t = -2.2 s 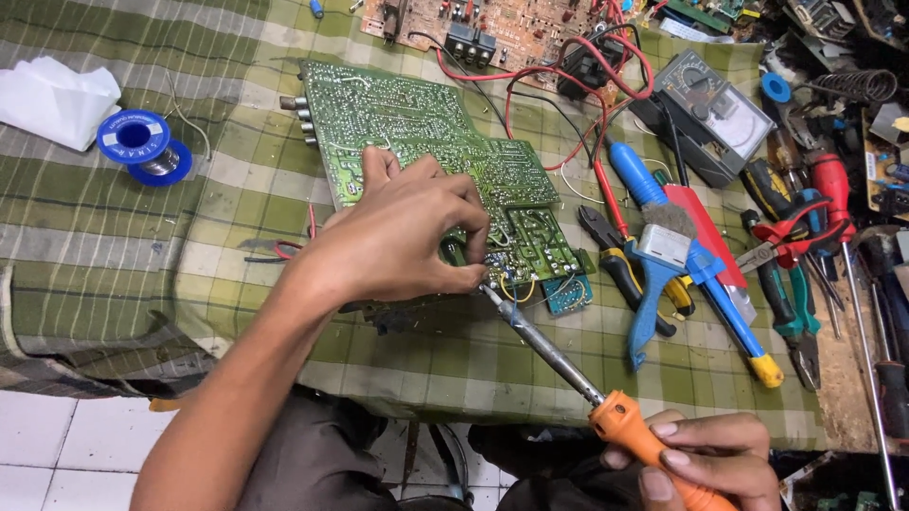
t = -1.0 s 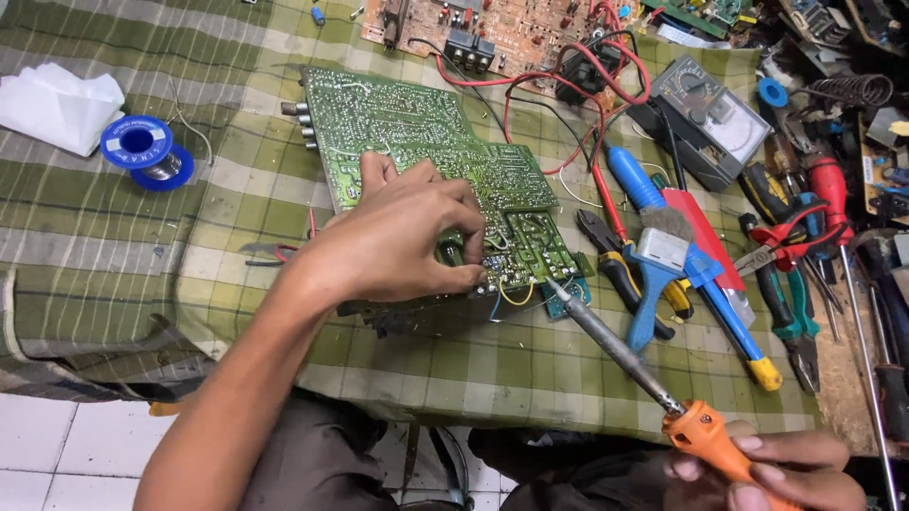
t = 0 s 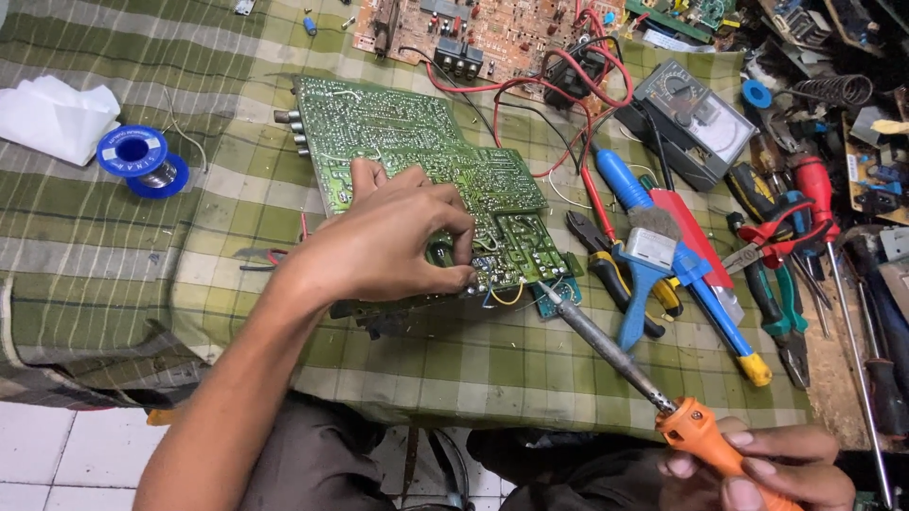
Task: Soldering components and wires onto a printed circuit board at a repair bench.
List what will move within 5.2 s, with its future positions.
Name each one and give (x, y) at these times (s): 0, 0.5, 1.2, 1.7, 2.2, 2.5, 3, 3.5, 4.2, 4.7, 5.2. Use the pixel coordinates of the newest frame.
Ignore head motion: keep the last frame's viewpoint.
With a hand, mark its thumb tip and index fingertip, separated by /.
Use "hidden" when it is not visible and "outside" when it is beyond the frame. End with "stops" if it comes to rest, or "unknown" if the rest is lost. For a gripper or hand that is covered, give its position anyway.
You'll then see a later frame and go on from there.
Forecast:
orange-handled soldering iron: (683, 422) (689, 423) (699, 421) (700, 421) (706, 421) (710, 426) (735, 406) (754, 416) (741, 416) (726, 412) (719, 411)
thin blue wire: (484, 302) (486, 302) (491, 298) (490, 289) (497, 281) (508, 282) (619, 332) (783, 406) (779, 424) (772, 427) (777, 461)
left hand: (470, 286)/(450, 283) (474, 289)/(453, 282) (472, 290)/(457, 284) (473, 280)/(456, 278) (484, 265)/(464, 267) (494, 258)/(479, 255) (574, 317)/(548, 311) (705, 456)/(665, 459) (715, 476)/(671, 476) (708, 469)/(670, 466) (714, 461)/(695, 449)
right hand: (738, 471)/(757, 473) (747, 470)/(768, 478) (766, 464)/(760, 449) (760, 442)/(710, 429) (751, 470)/(779, 468) (763, 474)/(794, 478) (757, 480)/(749, 474) (692, 497)/(724, 476) (703, 489)/(711, 479) (681, 485)/(697, 476) (682, 471)/(694, 470)

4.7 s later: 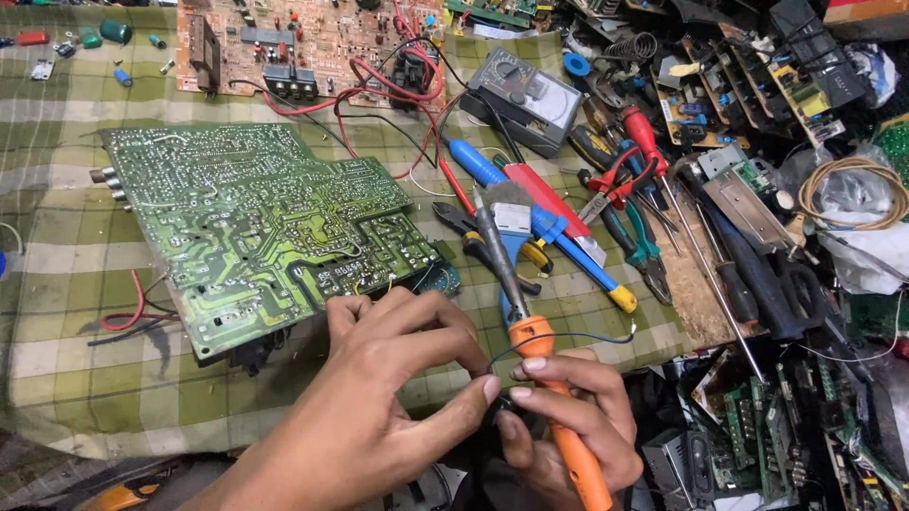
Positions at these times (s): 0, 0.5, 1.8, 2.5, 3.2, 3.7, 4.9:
orange-handled soldering iron: (530, 335) (527, 336) (469, 359) (455, 364) stops
thin blue wire: (554, 335) (557, 361) (319, 265) (310, 272) stops
left hand: (496, 385)/(478, 394) (488, 376)/(485, 372) (310, 259)/(307, 250) (311, 269)/(309, 258) stops
right hand: (506, 409)/(518, 396) (508, 397)/(517, 392) (527, 393)/(521, 390) (512, 398)/(510, 394) stops

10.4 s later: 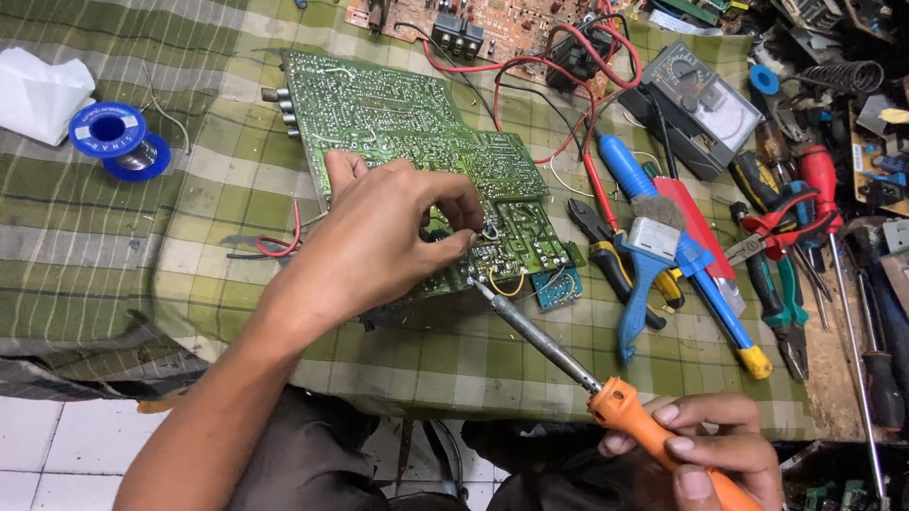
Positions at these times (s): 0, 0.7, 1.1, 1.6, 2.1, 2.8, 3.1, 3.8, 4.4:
orange-handled soldering iron: (612, 402) (616, 398) (609, 399) (612, 400) (609, 401) (730, 392) (753, 400) (735, 402) (634, 398)
thin blue wire: (473, 255) (472, 257) (472, 258) (472, 258) (470, 258) (485, 251) (492, 246) (491, 247) (484, 253)
right hand: (693, 465)/(682, 454) (697, 461)/(683, 452) (688, 464)/(674, 454) (693, 464)/(677, 450) (692, 466)/(678, 452) (831, 470)/(806, 448) (864, 472)/(835, 456) (844, 476)/(814, 455) (717, 458)/(702, 450)

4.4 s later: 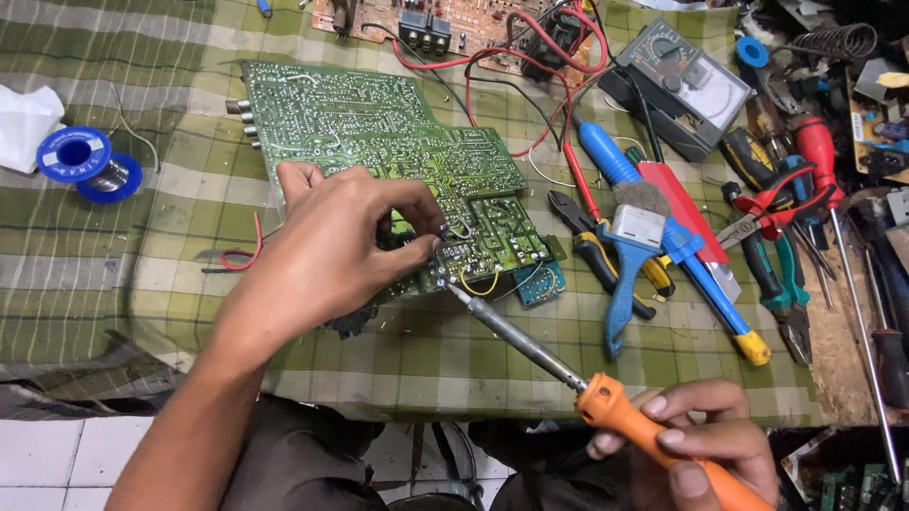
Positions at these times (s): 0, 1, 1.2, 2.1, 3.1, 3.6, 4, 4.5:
orange-handled soldering iron: (599, 399) (588, 393) (594, 398) (611, 392) (612, 395) (612, 396) (613, 396) (629, 396)
thin blue wire: (440, 255) (436, 260) (437, 259) (438, 259) (441, 255) (445, 255) (449, 257) (459, 259)
left hand: (443, 251)/(434, 244) (440, 252)/(437, 244) (441, 249)/(437, 245) (443, 251)/(440, 241) (442, 248)/(439, 237) (444, 255)/(442, 244) (446, 258)/(448, 247) (452, 264)/(453, 250)
right hand: (682, 460)/(670, 451) (674, 456)/(659, 446) (679, 461)/(662, 449) (701, 460)/(683, 444) (706, 464)/(685, 447) (705, 461)/(685, 445) (708, 465)/(686, 447) (723, 463)/(701, 446)

